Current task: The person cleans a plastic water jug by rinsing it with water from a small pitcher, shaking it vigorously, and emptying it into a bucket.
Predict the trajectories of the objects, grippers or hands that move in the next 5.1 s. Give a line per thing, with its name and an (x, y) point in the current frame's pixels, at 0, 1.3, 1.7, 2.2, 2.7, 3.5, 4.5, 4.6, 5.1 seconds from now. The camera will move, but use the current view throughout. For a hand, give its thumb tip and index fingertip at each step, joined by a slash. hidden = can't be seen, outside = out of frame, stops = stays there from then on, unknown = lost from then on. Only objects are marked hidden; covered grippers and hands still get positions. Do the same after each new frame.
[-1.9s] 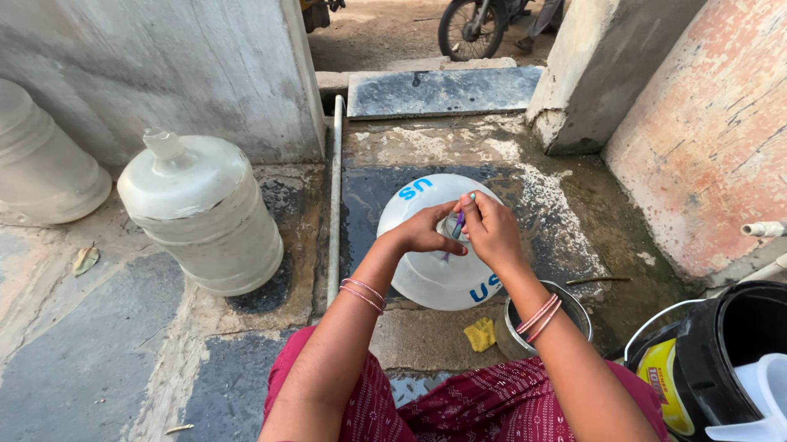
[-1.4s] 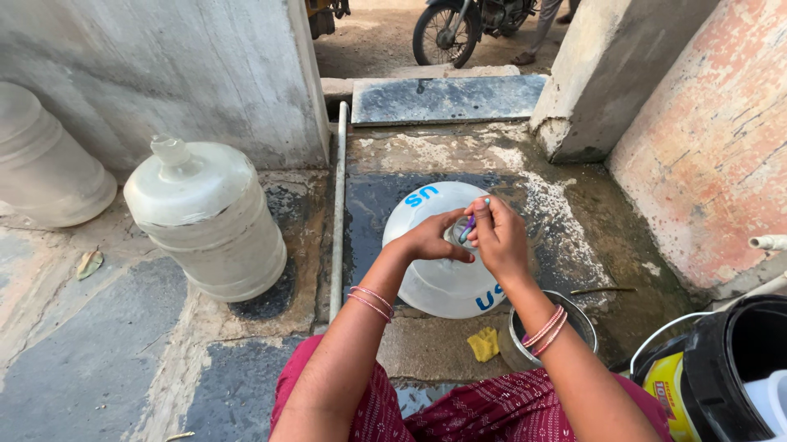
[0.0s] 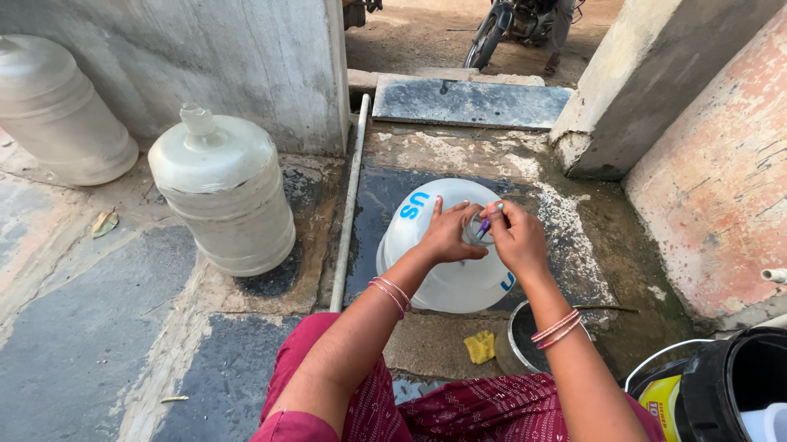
purple and teal toothbrush: (487, 223) (487, 232) (508, 213) (505, 213) (485, 218) (488, 220) (486, 215) (483, 216) (475, 215)
left hand: (484, 256)/(481, 209) (479, 272)/(483, 226) (476, 264)/(482, 223) (473, 260)/(478, 226) (472, 263)/(478, 224) (481, 262)/(481, 227) (493, 245)/(501, 202) (491, 243)/(501, 204) (457, 129)/(436, 82)
right hand: (490, 204)/(486, 215) (490, 210)/(484, 226) (538, 190)/(521, 199) (537, 186)/(521, 196) (499, 190)/(493, 205) (502, 194)/(496, 203) (489, 199)/(490, 207) (487, 199)/(489, 208) (473, 208)/(475, 212)

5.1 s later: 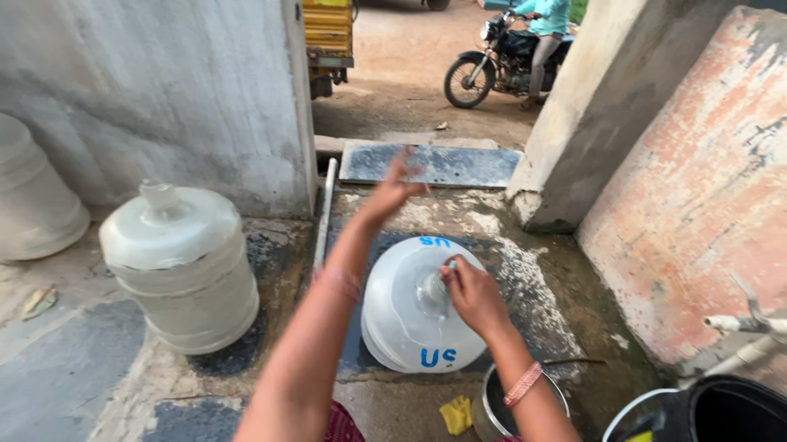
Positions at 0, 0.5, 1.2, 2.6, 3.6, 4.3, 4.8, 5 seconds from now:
purple and teal toothbrush: (448, 271) (441, 267) (441, 269) (448, 273) (453, 273) (440, 275) (451, 275) (469, 266)
left hand: (426, 189)/(404, 146) (404, 254)/(403, 200) (443, 289)/(441, 261) (454, 307)/(446, 262) (455, 303)/(441, 264) (425, 293)/(421, 232) (456, 308)/(452, 261) (460, 310)/(452, 260)
right hand: (445, 265)/(447, 268) (432, 266)/(444, 270) (435, 265)/(443, 269) (449, 259)/(452, 263) (453, 256)/(456, 259) (433, 273)/(442, 271) (452, 259)/(455, 262) (478, 243)/(474, 247)

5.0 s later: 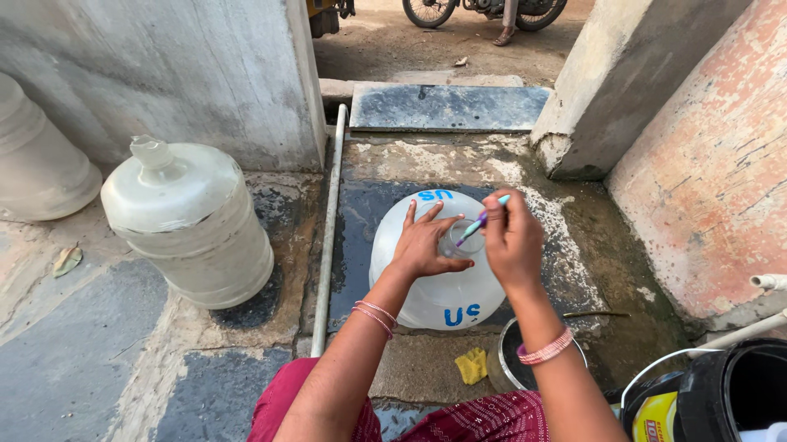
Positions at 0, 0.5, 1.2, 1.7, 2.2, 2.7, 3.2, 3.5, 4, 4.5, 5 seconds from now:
purple and teal toothbrush: (480, 222) (465, 229) (490, 214) (487, 218) (473, 224) (465, 238) (463, 237) (486, 227) (476, 230) (464, 232) (476, 228)
right hand: (490, 197)/(486, 202) (469, 211)/(470, 215) (514, 191)/(506, 197) (513, 190)/(504, 196) (485, 198)/(479, 207) (471, 208)/(468, 220) (464, 216)/(464, 226) (510, 206)/(501, 215) (492, 200)/(486, 213) (465, 210)/(467, 218) (479, 210)/(480, 218)

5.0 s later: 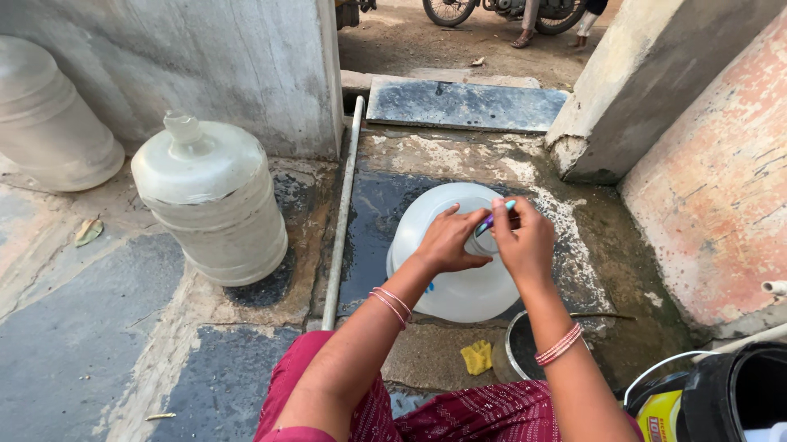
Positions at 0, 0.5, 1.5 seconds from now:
right hand: (496, 201)/(496, 209) (516, 186)/(512, 198) (505, 196)/(502, 203)

